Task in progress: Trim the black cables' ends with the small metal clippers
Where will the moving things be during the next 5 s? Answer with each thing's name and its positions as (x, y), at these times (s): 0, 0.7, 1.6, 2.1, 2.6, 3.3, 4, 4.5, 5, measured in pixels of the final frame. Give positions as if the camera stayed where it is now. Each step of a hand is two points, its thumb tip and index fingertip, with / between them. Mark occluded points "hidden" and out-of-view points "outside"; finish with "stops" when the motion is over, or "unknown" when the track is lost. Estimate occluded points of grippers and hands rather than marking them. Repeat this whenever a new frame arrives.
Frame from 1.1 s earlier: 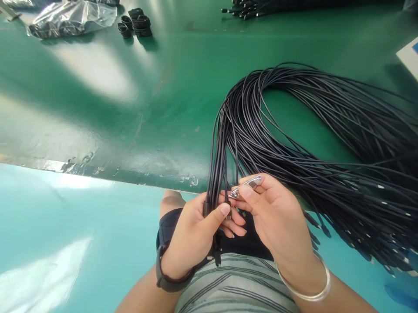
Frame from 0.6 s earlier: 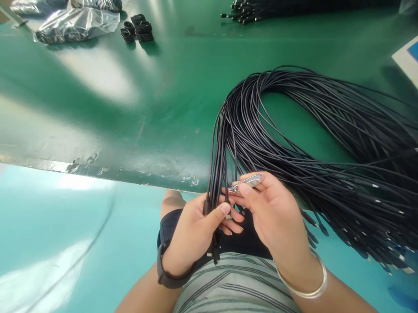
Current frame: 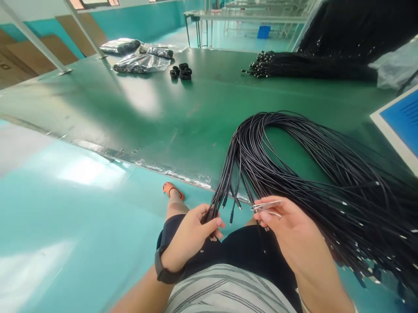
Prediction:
small metal nail clippers: (265, 207) (277, 227) (242, 183) (245, 183) (244, 185) (245, 182) (245, 187) (245, 189) (246, 196)
bunch of black cables: (223, 184) (222, 177) (225, 174) (228, 176) (228, 176) (225, 175) (227, 179) (227, 179) (228, 182)
left hand: (221, 216)/(218, 219) (218, 200)/(217, 208) (233, 197)/(232, 199) (237, 198)/(234, 203) (238, 199)/(235, 204) (230, 194)/(237, 200) (243, 208)/(232, 205) (243, 207)/(233, 203) (229, 215)/(232, 208)
right hand: (260, 210)/(260, 202) (276, 230)/(274, 219) (246, 180)/(243, 177) (246, 180)/(244, 180) (244, 182)/(242, 181) (246, 177)/(243, 179) (247, 183)/(244, 185) (246, 182)/(243, 186) (243, 197)/(243, 197)

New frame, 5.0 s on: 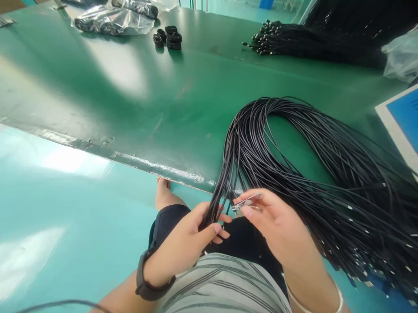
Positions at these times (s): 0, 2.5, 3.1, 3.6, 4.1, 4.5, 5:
small metal nail clippers: (245, 203) outside (376, 235) (318, 221) (324, 229) (317, 227) (323, 229)
bunch of black cables: (224, 183) hidden (284, 185) (262, 194) (264, 196) stops
right hand: (242, 205)/(241, 203) outside/(415, 226) (395, 239)/(350, 219) (313, 221)/(302, 215) (327, 225)/(313, 216) (320, 226)/(309, 218) (327, 225)/(315, 219)

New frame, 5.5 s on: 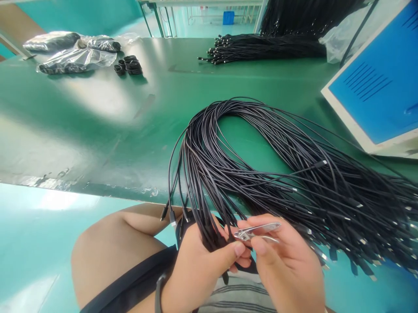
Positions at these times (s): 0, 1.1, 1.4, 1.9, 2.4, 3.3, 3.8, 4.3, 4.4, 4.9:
small metal nail clippers: (255, 232) (270, 217) (297, 215) (235, 226) (231, 227) (246, 215) (242, 231) (236, 216) (236, 216) (239, 209)
bunch of black cables: (206, 199) (207, 197) (205, 196) (192, 195) (192, 194) (203, 194) (200, 197) (197, 198) (198, 197) (203, 192)
left hand: (246, 244)/(243, 246) (235, 246)/(237, 244) (230, 245)/(232, 247) (225, 243)/(223, 236) (226, 244)/(221, 237) (235, 234)/(238, 230) (230, 246)/(223, 247) (211, 227)/(222, 241) (219, 229)/(226, 239) (231, 229)/(236, 234)
right hand: (255, 235)/(250, 227) (264, 223)/(262, 217) (293, 217)/(288, 206) (233, 222)/(230, 214) (231, 218)/(226, 215) (242, 217)/(237, 212) (239, 234)/(235, 223) (235, 218)/(233, 203) (235, 217)/(233, 204) (238, 208)/(235, 204)

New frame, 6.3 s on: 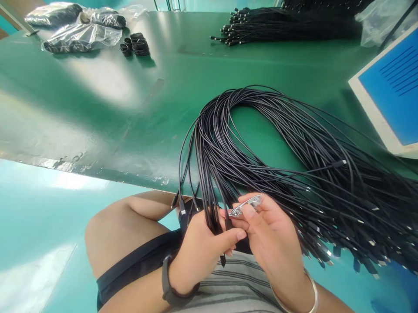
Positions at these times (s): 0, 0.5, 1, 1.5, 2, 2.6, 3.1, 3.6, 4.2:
small metal nail clippers: (244, 207) (246, 207) (242, 208) (240, 211) (249, 204) (234, 217) stops
bunch of black cables: (210, 187) (210, 188) (210, 188) (210, 188) (207, 189) (201, 191) (206, 191) stops
left hand: (244, 229)/(232, 233) (243, 230)/(230, 234) (240, 228)/(228, 230) (244, 231)/(227, 234) (228, 231)/(226, 225) (231, 239)/(219, 236) (235, 237)/(227, 237) (244, 244)/(223, 236) (240, 235)/(216, 232)
right hand: (244, 202)/(241, 202) (246, 201)/(243, 200) (240, 203)/(238, 202) (238, 209)/(236, 206) (245, 206)/(244, 199) (234, 213)/(231, 213) (235, 213)/(234, 211) (239, 217)/(235, 213) (234, 216)/(232, 217)

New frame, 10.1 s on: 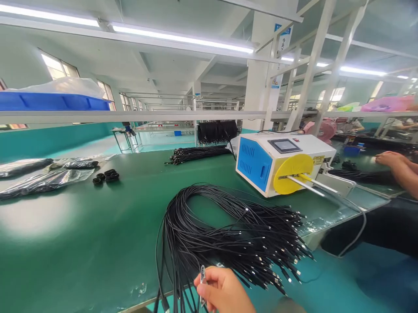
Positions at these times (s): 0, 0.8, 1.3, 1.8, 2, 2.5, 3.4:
small metal nail clippers: (203, 285) (214, 277) (213, 290) (214, 289) (214, 287) (211, 289) (208, 295)
right hand: (194, 288)/(194, 287) (211, 288)/(205, 277) (216, 287)/(213, 284) (214, 289)/(214, 284) (215, 284)/(215, 280) (211, 285)/(212, 285) (211, 287)/(208, 289)

